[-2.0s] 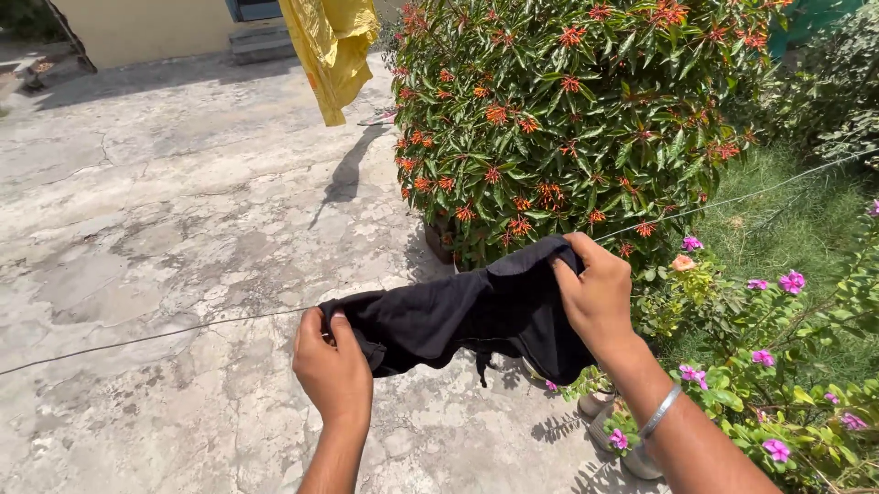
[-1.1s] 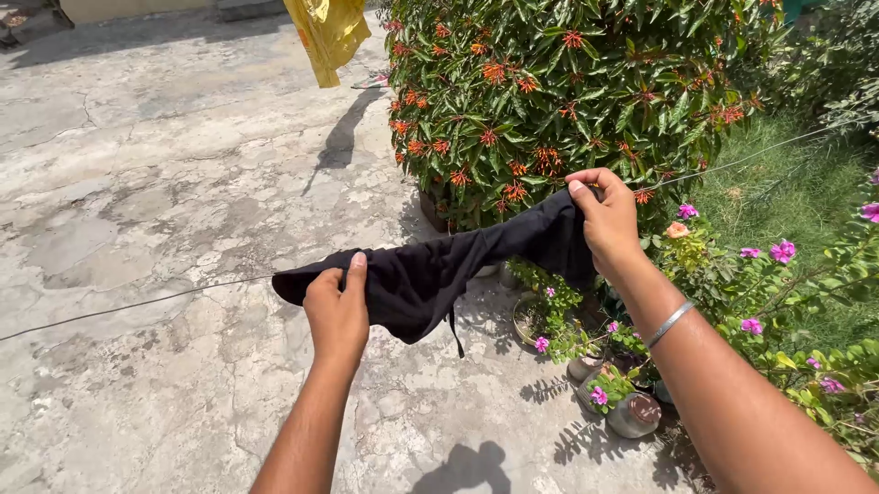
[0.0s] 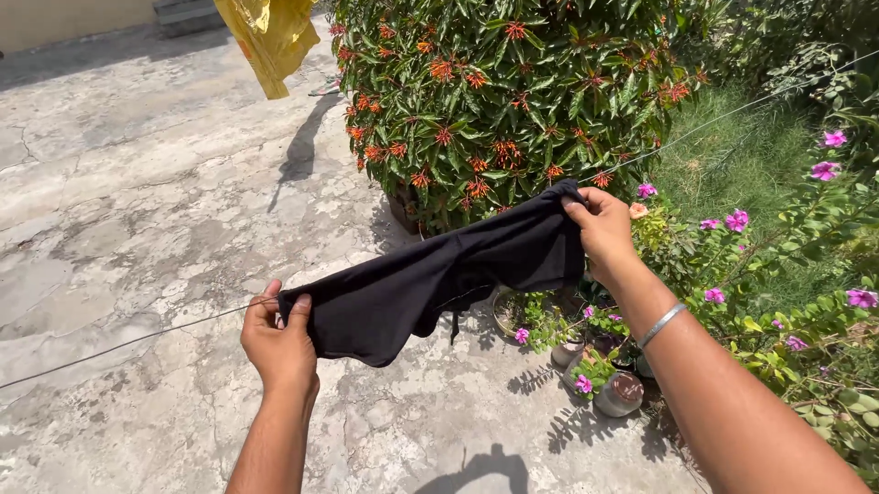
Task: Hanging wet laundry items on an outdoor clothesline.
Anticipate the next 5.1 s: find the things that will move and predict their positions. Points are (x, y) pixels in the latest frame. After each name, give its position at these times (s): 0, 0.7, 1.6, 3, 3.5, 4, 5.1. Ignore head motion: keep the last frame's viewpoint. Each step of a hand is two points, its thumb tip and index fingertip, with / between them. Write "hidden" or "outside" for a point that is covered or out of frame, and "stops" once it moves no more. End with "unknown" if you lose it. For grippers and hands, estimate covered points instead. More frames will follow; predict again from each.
black garment: (442, 273) (495, 308) (491, 264) (522, 249) (536, 270) (526, 285) hidden
left hand: (306, 298)/(289, 304) (385, 338)/(374, 344) (339, 229)/(368, 236) (392, 267)/(387, 254) (423, 326)/(381, 309) (426, 377)/(424, 355) outside
right hand: (564, 202)/(559, 200) (596, 261)/(607, 247) (613, 223)/(636, 207) (641, 189)/(648, 171) (649, 203)/(652, 186) (638, 202)/(633, 189) unknown

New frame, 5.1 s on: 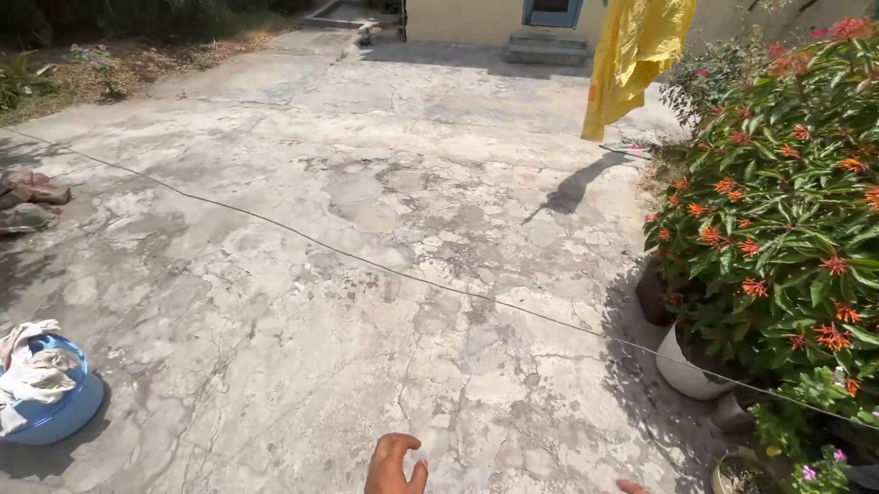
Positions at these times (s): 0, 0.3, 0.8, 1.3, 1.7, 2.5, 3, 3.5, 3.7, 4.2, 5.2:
beige spotted garment: (30, 343) (30, 343) (30, 343) (30, 343) (30, 343) (56, 350) (8, 364) outside outside outside outside
dark red underwear: hidden hidden hidden (23, 362) (23, 362) (23, 363) (24, 364) (16, 357) (47, 364) (55, 392) outside
white cloth: (34, 381) (34, 381) (34, 381) (34, 381) (34, 381) (79, 340) (57, 357) (48, 350) (70, 354) (79, 357) outside
left hand: (421, 467)/(415, 446) (197, 427)/(166, 388) outside outside outside (51, 372)/(43, 366) (23, 381)/(19, 382) (9, 366)/(12, 370) outside outside outside

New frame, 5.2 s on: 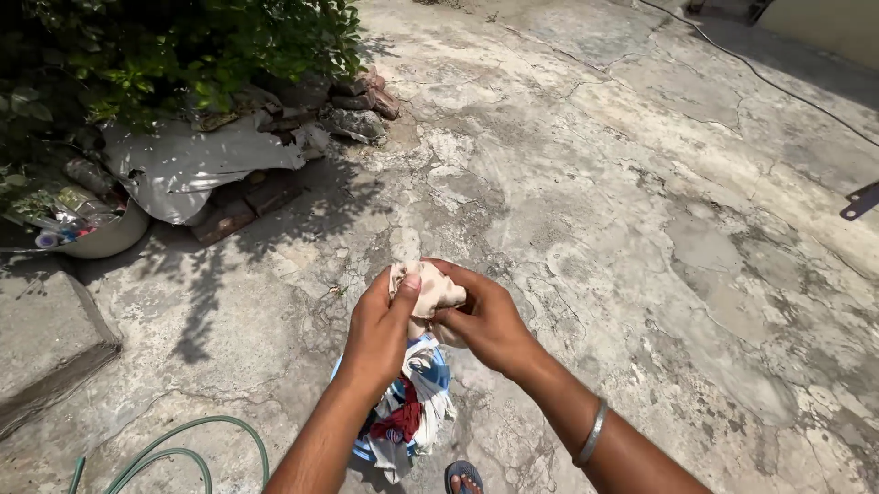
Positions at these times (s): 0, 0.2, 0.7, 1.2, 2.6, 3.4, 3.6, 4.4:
beige spotted garment: (429, 292) (471, 305) (626, 379) outside outside outside outside hidden
left hand: (412, 275)/(419, 275) (422, 257)/(449, 264) (619, 379)/(587, 306) (605, 433)/(604, 414) outside/(617, 482) outside outside outside
right hand: (431, 316)/(424, 269) (509, 296)/(496, 307) (747, 366)/(711, 352) outside outside outside outside unknown

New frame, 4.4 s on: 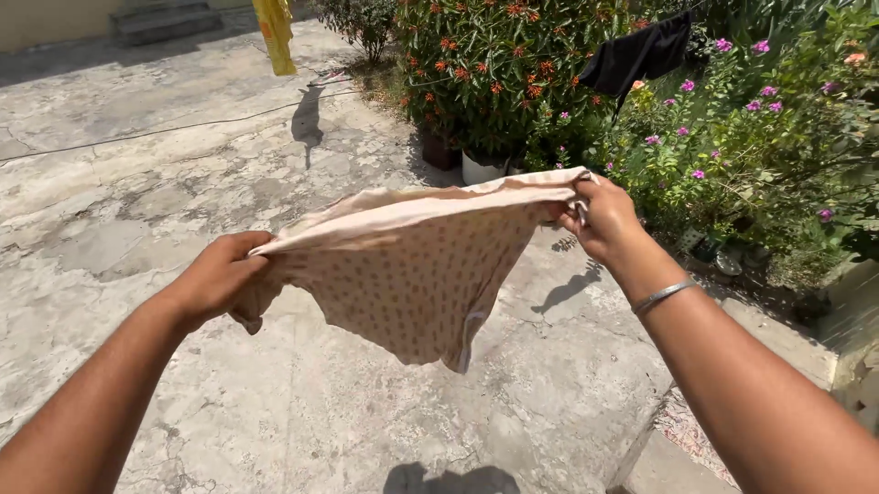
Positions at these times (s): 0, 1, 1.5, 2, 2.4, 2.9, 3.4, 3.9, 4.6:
beige spotted garment: (419, 268) (493, 106) outside outside (542, 92) (602, 47) (521, 215) (512, 240) (481, 120)
left hand: (261, 257)/(281, 251) (385, 35)/(405, 35) unknown
right hand: (569, 188)/(555, 186) (698, 24)/(681, 21) unknown

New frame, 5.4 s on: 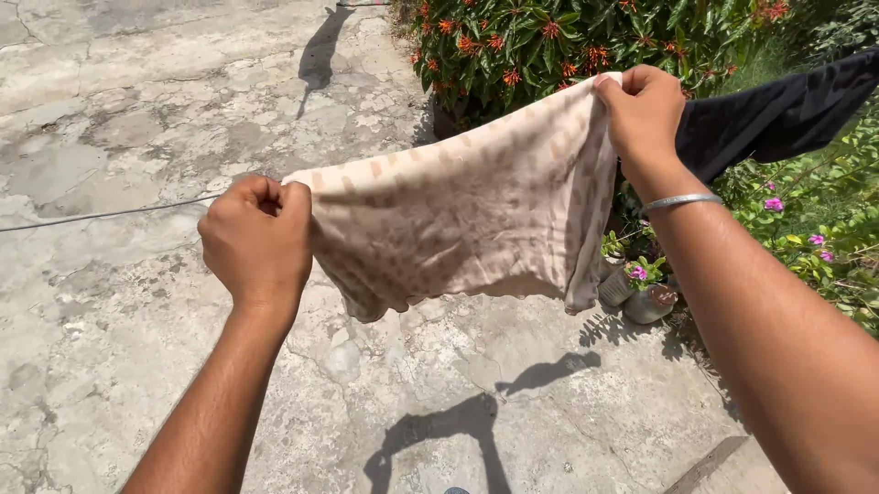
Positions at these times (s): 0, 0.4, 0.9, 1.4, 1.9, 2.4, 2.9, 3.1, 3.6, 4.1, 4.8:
beige spotted garment: (460, 213) (416, 241) (449, 242) (429, 219) (429, 232) (424, 220) (463, 224) (463, 224) hidden hidden hidden
left hand: (286, 190)/(290, 214) (275, 197)/(269, 208) (306, 224)/(294, 205) (276, 216)/(287, 210) (281, 218)/(293, 210) (321, 221)/(300, 194) (163, 322)/(82, 283) (2, 463)/outside outside outside outside
right hand: (601, 82)/(609, 100) (569, 143)/(590, 149) (580, 150)/(592, 144) (575, 157)/(564, 152) (580, 152)/(566, 149) (521, 165)/(523, 134) (281, 250)/(261, 189) (143, 344)/(101, 277) outside outside outside

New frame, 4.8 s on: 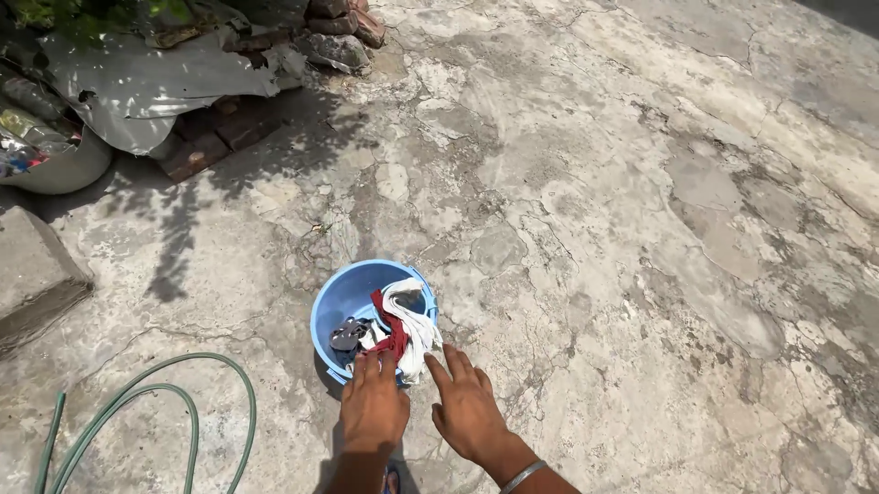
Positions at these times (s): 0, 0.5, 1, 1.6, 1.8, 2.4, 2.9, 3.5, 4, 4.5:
dark red underwear: (390, 329) (390, 329) (388, 314) (374, 285) (383, 262) (393, 197) (466, 204) (678, 324) outside hidden
left hand: (399, 385)/(383, 343) (406, 363)/(393, 338) (398, 338)/(391, 330) (377, 265)/(366, 254) (366, 248)/(364, 241) (371, 172)/(364, 170) (421, 163)/(426, 155) (606, 288)/(603, 281) outside unknown
right hand: (437, 401)/(431, 348) (410, 361)/(407, 323) (403, 340)/(394, 313) (386, 285)/(386, 255) (395, 283)/(395, 253) (453, 164)/(448, 158) (527, 173)/(521, 160) (772, 340)/(795, 345) outside unknown

